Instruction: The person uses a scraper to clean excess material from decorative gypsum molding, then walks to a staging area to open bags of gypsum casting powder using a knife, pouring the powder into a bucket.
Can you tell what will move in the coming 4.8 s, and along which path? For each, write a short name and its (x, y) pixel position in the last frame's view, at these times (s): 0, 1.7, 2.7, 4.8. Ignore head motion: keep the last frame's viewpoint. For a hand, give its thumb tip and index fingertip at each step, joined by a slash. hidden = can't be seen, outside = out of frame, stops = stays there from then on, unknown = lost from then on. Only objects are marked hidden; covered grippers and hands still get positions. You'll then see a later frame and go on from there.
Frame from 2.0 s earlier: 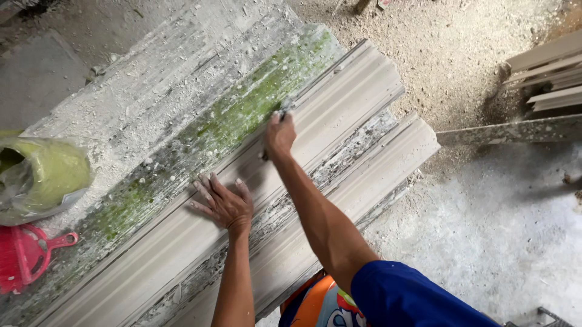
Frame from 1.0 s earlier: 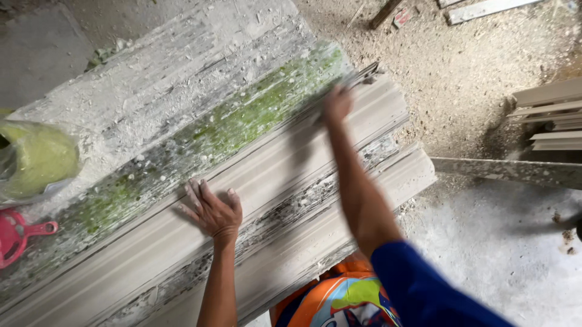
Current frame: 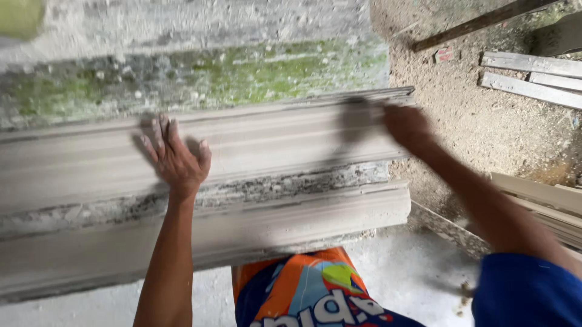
small metal scraper: (382, 110) (344, 81) (436, 57) (424, 56)
right hand: (393, 126)/(394, 126) (346, 54)/(343, 61) (433, 63)/(433, 55) (406, 72)/(425, 19)

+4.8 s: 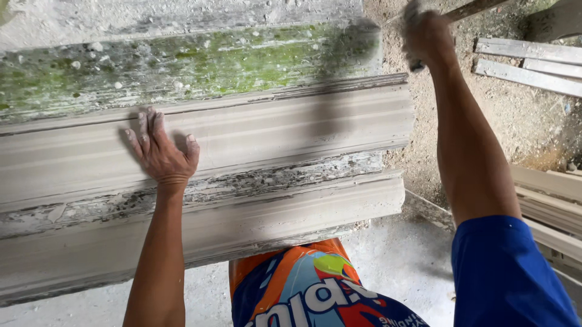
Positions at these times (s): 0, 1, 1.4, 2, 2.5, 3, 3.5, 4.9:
small metal scraper: (414, 36) (473, 175) (441, 184) (423, 189) (328, 181) (377, 174) (267, 187) (127, 220)
left hand: (190, 142)/(162, 120) (185, 140)/(157, 117) (191, 143)/(164, 119) (193, 143)/(163, 118) (189, 140)/(156, 116) (177, 150)/(144, 129) (93, 250)/(69, 274) (110, 240)/(70, 270)
right hand: (396, 54)/outside (477, 189)/(478, 187) (428, 183)/(421, 168) (427, 194)/(426, 188) (349, 201)/(334, 181) (383, 184)/(369, 170) (265, 198)/(254, 192) (119, 236)/(134, 217)

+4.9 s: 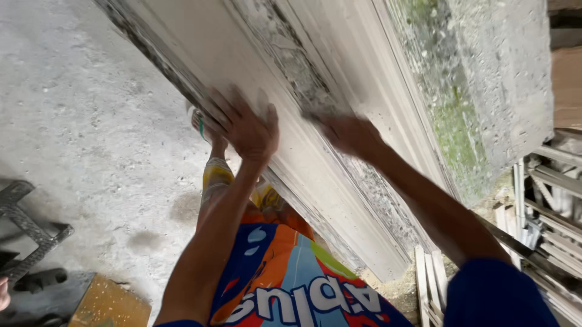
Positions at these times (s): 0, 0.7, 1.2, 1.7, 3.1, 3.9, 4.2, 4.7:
small metal scraper: (323, 124) (302, 90) outside outside hidden hidden hidden hidden
left hand: (273, 108)/(230, 90) outside outside outside unknown
right hand: (313, 129)/(314, 122) (303, 101)/(294, 81) outside outside unknown

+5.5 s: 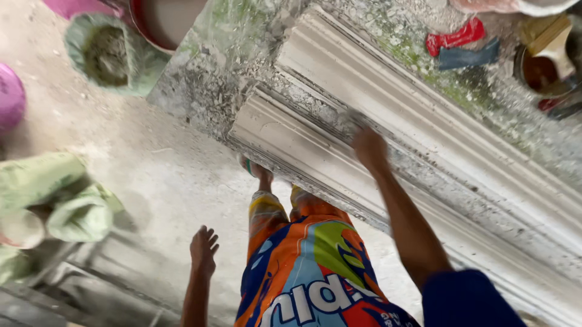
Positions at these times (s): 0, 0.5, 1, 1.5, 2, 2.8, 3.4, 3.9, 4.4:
small metal scraper: (358, 125) (382, 154) (281, 80) (311, 100) (378, 149) (421, 176) (465, 208) (516, 245) (555, 273)
left hand: (204, 231)/(208, 228) (195, 255)/(187, 253) (120, 169)/(117, 164) (84, 122)/(75, 131) (164, 19)/(168, 4) (438, 131)/(449, 104) (441, 132)/(446, 102) (502, 159)/(515, 128) (567, 238)/(581, 211)
right hand: (362, 141)/(357, 144) (376, 157)/(376, 161) (280, 83)/(284, 78) (311, 103)/(312, 109) (376, 148)/(372, 148) (420, 175)/(416, 177) (471, 210)/(462, 210) (519, 245)/(516, 247) (572, 280)/(556, 271)

